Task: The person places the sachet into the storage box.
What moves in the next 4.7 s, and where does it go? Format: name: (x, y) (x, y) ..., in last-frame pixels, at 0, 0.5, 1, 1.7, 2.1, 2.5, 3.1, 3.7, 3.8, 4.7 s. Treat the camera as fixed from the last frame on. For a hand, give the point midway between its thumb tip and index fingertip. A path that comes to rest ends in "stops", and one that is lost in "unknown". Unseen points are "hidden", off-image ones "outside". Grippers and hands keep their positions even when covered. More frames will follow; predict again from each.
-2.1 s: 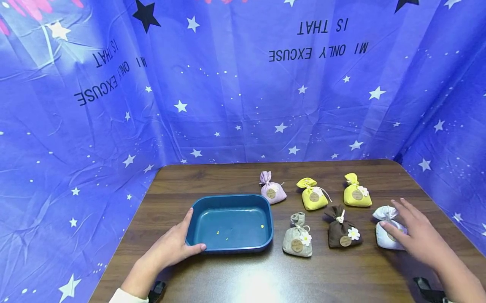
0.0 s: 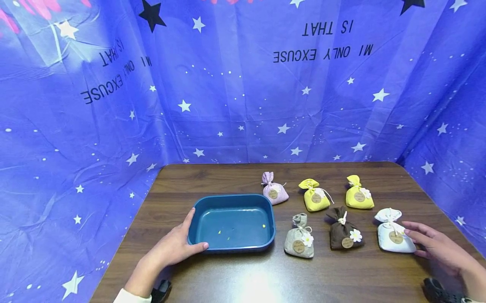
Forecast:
white cloth sachet: (394, 233) (394, 234) (394, 235) (394, 235) (394, 236) (392, 232) (381, 220) (367, 208) (364, 207) (342, 196)
right hand: (405, 229) (401, 231) (401, 234) (400, 235) (400, 235) (399, 232) (389, 220) (374, 207) (371, 206) (352, 194)

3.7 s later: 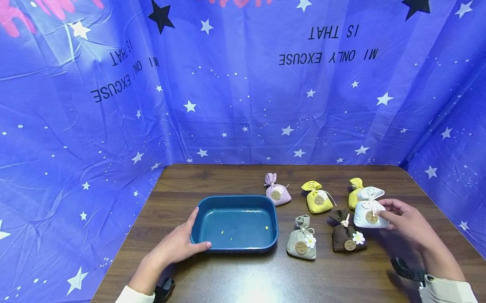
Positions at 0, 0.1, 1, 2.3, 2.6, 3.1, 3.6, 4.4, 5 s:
white cloth sachet: (371, 210) (368, 209) (346, 198) (314, 190) (303, 188) (290, 188) (277, 188) (261, 191) (250, 191)
right hand: (377, 209) (374, 209) (355, 196) (321, 187) (310, 187) (297, 185) (283, 186) (266, 188) (255, 188)

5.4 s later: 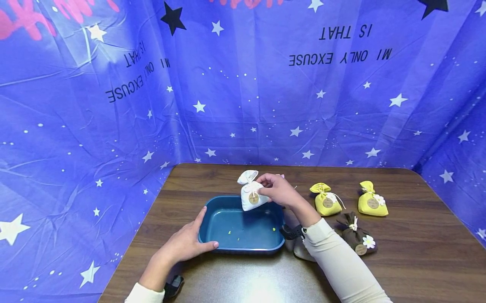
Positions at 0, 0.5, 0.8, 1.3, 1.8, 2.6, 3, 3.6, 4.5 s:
white cloth sachet: (252, 193) (244, 196) (238, 199) (228, 203) (222, 208) (220, 213) stops
right hand: (257, 190) (248, 193) (242, 195) (233, 200) (226, 204) (224, 209) (224, 208) (233, 200) (258, 196)

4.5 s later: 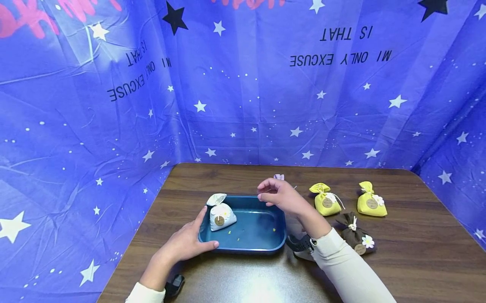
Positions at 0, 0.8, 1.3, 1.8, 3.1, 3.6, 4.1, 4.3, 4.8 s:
right hand: (258, 195) (300, 195) (327, 202) (349, 210) (370, 230) (368, 236) (365, 236) stops

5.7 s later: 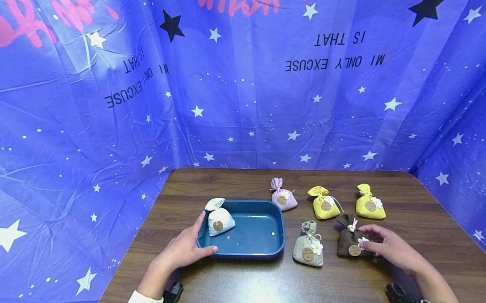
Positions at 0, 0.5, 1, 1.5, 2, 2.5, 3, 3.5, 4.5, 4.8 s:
dark brown sachet with white flower: (350, 239) (346, 234) (338, 225) (332, 217) (325, 210) (317, 207) (308, 202) (294, 199) (275, 197) (271, 197)
right hand: (360, 238) (356, 233) (347, 225) (342, 217) (335, 211) (327, 207) (317, 202) (303, 199) (283, 198) (279, 198)

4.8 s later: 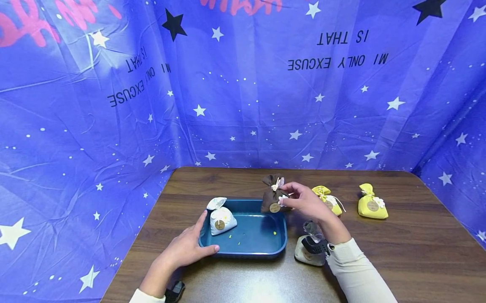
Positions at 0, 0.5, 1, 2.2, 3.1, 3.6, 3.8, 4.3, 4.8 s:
dark brown sachet with white flower: (273, 197) (260, 197) (249, 200) (239, 211) (241, 215) (243, 220) stops
right hand: (280, 197) (266, 198) (255, 200) (242, 210) (245, 214) (246, 212) (246, 211) (252, 209) (270, 208)

